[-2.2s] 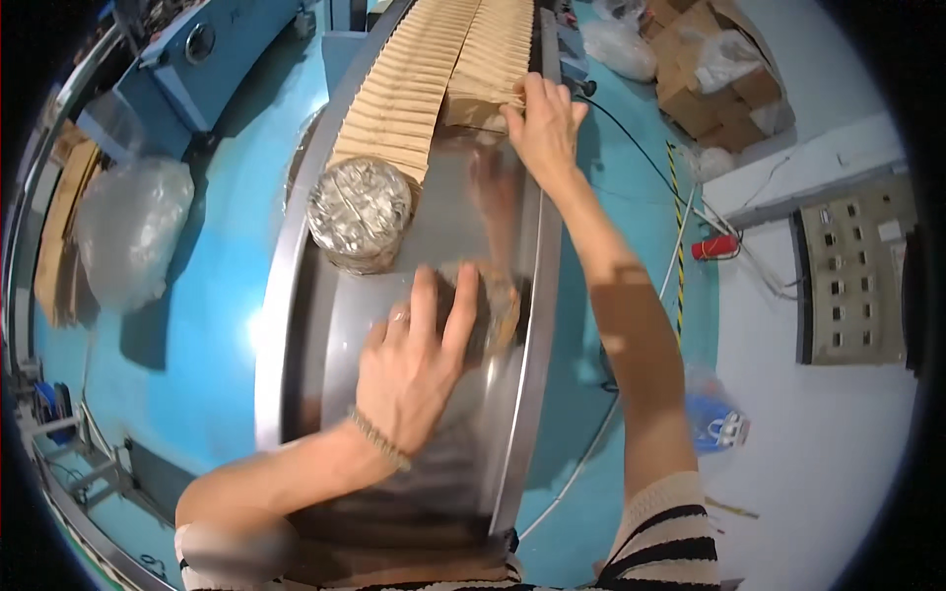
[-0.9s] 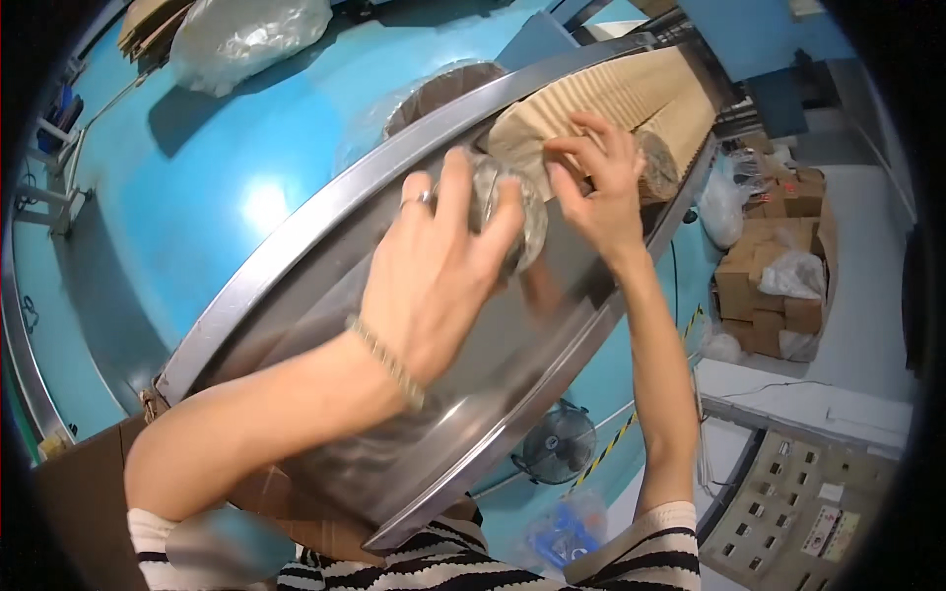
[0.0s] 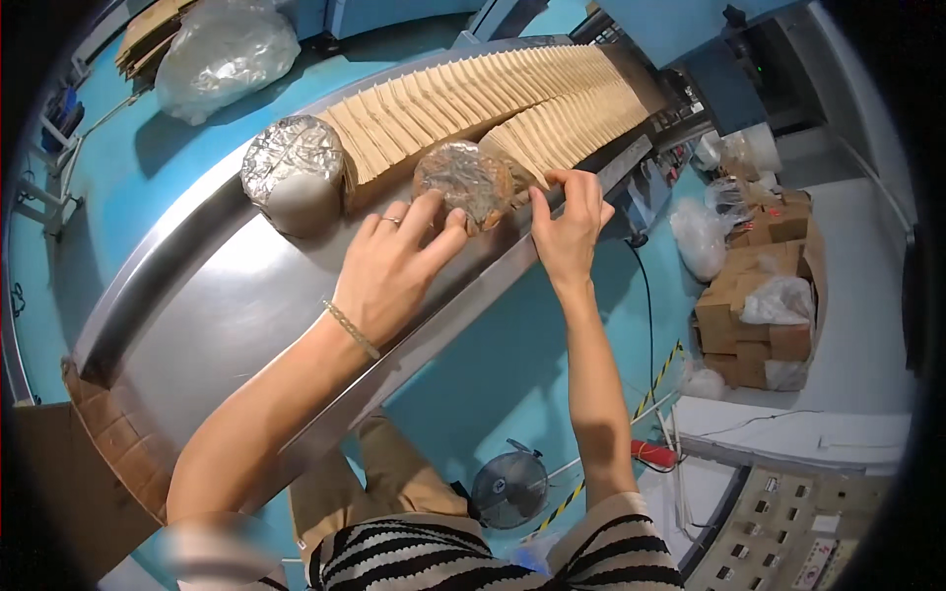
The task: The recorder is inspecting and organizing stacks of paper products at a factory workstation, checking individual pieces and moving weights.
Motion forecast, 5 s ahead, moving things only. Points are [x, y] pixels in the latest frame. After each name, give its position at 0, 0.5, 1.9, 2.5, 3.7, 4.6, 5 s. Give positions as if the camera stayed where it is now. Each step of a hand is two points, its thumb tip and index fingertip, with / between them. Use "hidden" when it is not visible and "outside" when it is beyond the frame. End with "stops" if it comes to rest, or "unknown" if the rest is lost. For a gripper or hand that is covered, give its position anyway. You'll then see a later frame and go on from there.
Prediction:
brown tape-wrapped cylindrical weight: [463, 186] [472, 167] [486, 131] stops
small stack of folded tan napkins: hidden hidden [428, 283] [58, 483] hidden hidden hidden
left hand: [428, 253]/[462, 219] [461, 219]/[469, 185] [371, 291]/[391, 260] [89, 503]/[63, 441] [35, 237]/[62, 178] unknown
right hand: [537, 194]/[553, 179] [533, 181]/[554, 163] [505, 281]/[508, 217] unknown

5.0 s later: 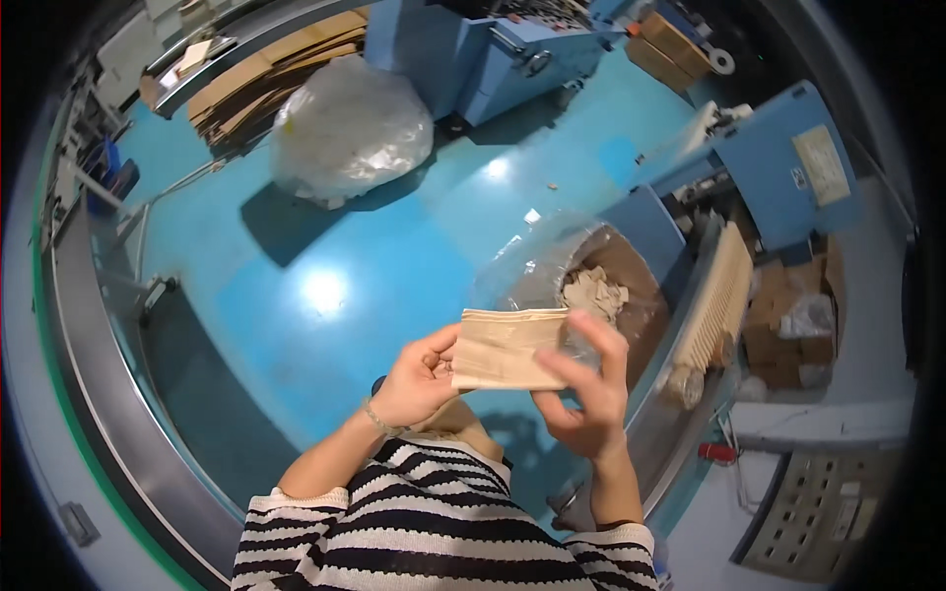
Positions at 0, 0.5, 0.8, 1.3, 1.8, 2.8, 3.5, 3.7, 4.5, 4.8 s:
small stack of folded tan napkins: [510, 350] [418, 244] [338, 244] [178, 297] [124, 358] [130, 431] stops
single tan paper napkin: hidden hidden hidden hidden hidden [86, 385] [106, 329] [114, 337] [114, 344] [120, 343]
left hand: [481, 379]/[485, 325] [372, 253]/[399, 250] [313, 264]/[311, 247] [168, 319]/[200, 298] [133, 371]/[132, 359] [89, 408]/[95, 404] [92, 356]/[97, 346] [109, 360]/[109, 352] [122, 369]/[115, 367] [116, 362]/[117, 374]
right hand: [540, 379]/[544, 348] [451, 212]/[441, 204] [365, 204]/[351, 194] [187, 283]/[188, 275] [133, 346]/[116, 338] [78, 363]/[75, 370] [97, 296]/[103, 296] [106, 291]/[111, 281] [106, 295]/[117, 285] [126, 317]/[133, 313]

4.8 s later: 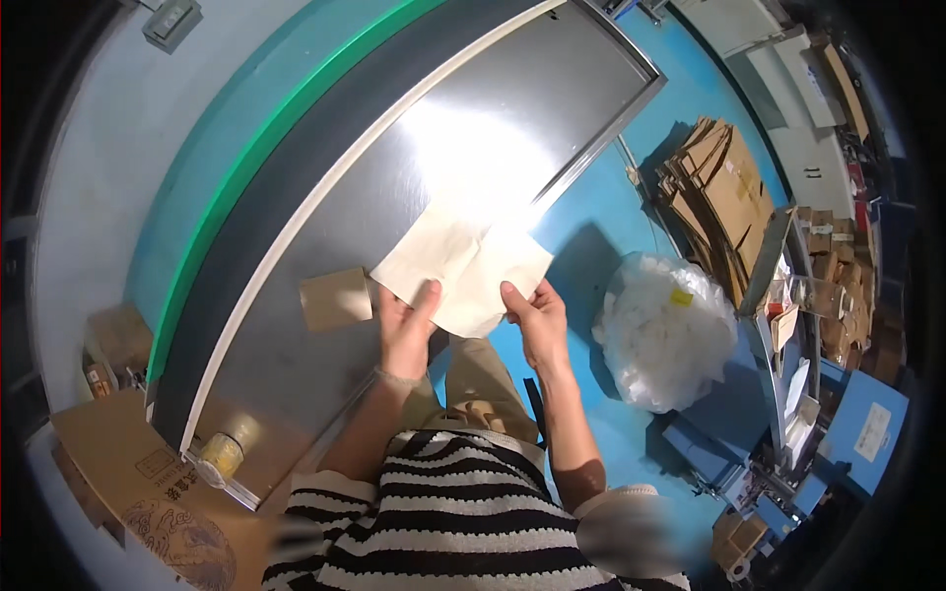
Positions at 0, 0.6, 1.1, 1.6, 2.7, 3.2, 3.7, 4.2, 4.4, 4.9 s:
small stack of folded tan napkins: [336, 298] [336, 298] [336, 298] [336, 298] [336, 298] [348, 290] [347, 297] [344, 298] [340, 299] [314, 283]
single tan paper napkin: [464, 266] [483, 235] [430, 184] [442, 183] [346, 318] [345, 286] [346, 295] [343, 292] hidden hidden
left hand: [441, 291]/[412, 253] [428, 212]/[430, 200] [368, 171]/[366, 160] [427, 197]/[413, 142] [350, 353]/[339, 311] [305, 294]/[301, 283] [352, 329]/[333, 298] [335, 323]/[329, 298] [338, 331]/[326, 302] [313, 302]/[285, 275]
right hand: [507, 283]/[508, 273] [550, 231]/[539, 225] [489, 145]/[486, 139] [495, 186]/[483, 139] [382, 354]/[371, 341] [375, 287]/[390, 276] [384, 298]/[385, 273] [373, 296]/[375, 280] [394, 303]/[364, 284] [343, 290]/[315, 254]

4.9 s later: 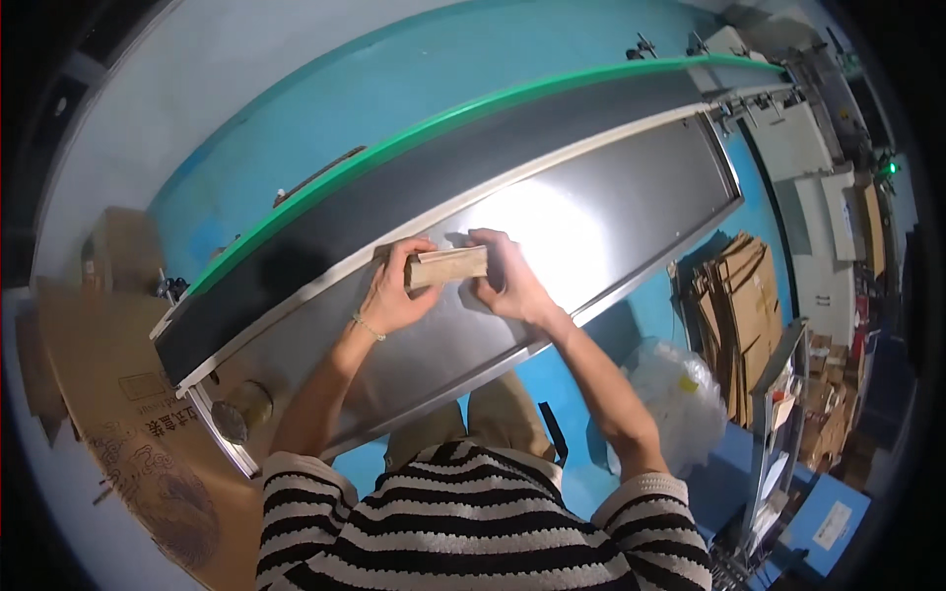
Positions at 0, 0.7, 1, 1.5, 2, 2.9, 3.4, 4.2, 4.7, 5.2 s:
small stack of folded tan napkins: [446, 266] [495, 141] [529, 124] hidden hidden hidden hidden hidden hidden hidden
left hand: [436, 283]/[425, 247] [375, 346]/[362, 336] [439, 485]/[434, 482] [462, 554]/[448, 556] outside outside outside outside outside outside
right hand: [480, 282]/[471, 240] [497, 141]/[519, 107] [557, 113]/[583, 114] [323, 487]/[287, 444] outside outside outside outside outside outside

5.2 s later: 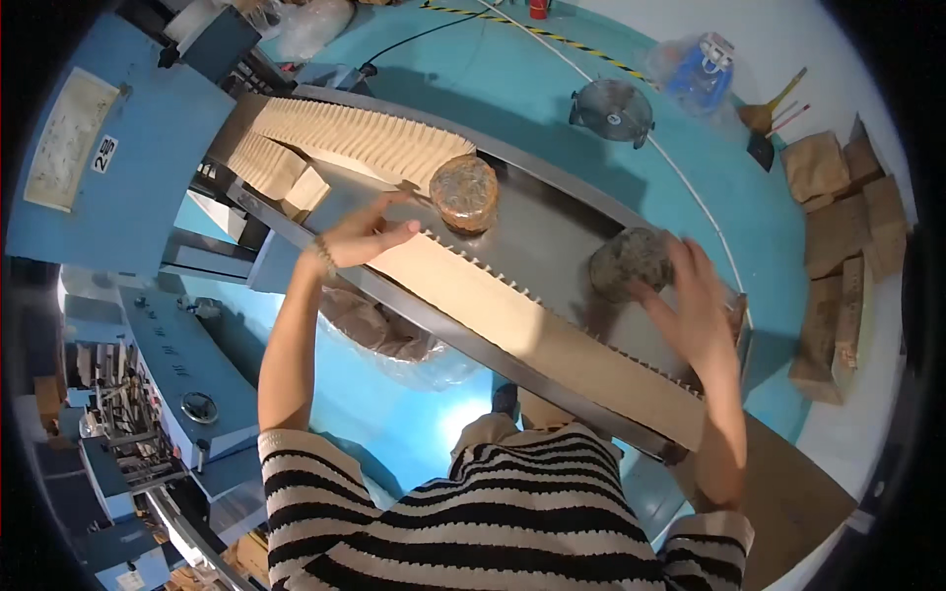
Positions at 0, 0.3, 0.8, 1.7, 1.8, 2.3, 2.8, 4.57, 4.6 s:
silver foil-wrapped cylindrical weight: [630, 263] [617, 212] [373, 198] [318, 188] [318, 188] [318, 188] [318, 188] hidden hidden
long row of folded tan napkins: [525, 334] [518, 336] [454, 325] [517, 331] [552, 351] [581, 369] [624, 448] outside outside
left hand: [415, 234]/[403, 211] [418, 247]/[405, 232] [424, 244]/[402, 227] [421, 250]/[391, 229] [405, 244]/[377, 214] [459, 333]/[466, 255] [411, 341]/[402, 264] outside outside
right hand: [639, 302]/[673, 246] [588, 231]/[605, 176] [355, 227]/[357, 198] [553, 235]/[556, 173] [708, 325]/[744, 274] [616, 415]/[678, 360] [651, 456]/[706, 421] outside outside

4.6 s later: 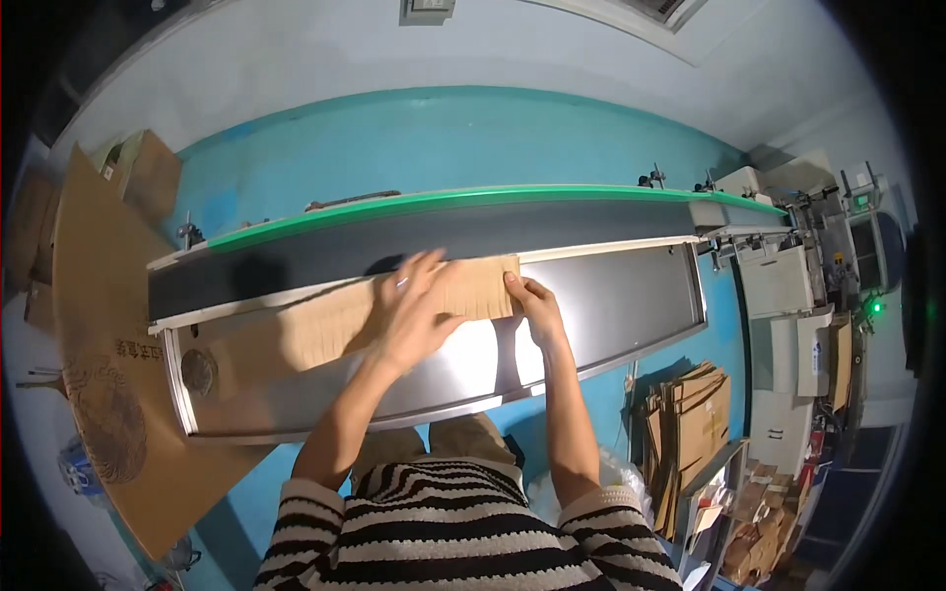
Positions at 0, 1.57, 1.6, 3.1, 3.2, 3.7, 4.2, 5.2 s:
long row of folded tan napkins: [399, 306] [454, 287] [470, 273] [370, 288] [374, 288] [375, 286] [328, 301] [273, 320]
small stack of folded tan napkins: hidden hidden hidden [516, 211] [565, 179] stops
small stack of folded tan napkins: hidden hidden hidden hidden hidden hidden [465, 230] [497, 191]
left hand: [439, 331]/[434, 279] [502, 280]/[518, 240] [510, 276]/[526, 233] [463, 275]/[462, 227] [452, 283]/[452, 236] [449, 282]/[449, 237] [414, 288]/[419, 238] [338, 306]/[347, 259]
right hand: [512, 274]/[506, 283] [494, 259]/[495, 263] [498, 253]/[495, 260] [488, 244]/[489, 254] [509, 225]/[508, 240] [511, 253]/[513, 249] [477, 233]/[472, 247] [384, 264]/[389, 271]

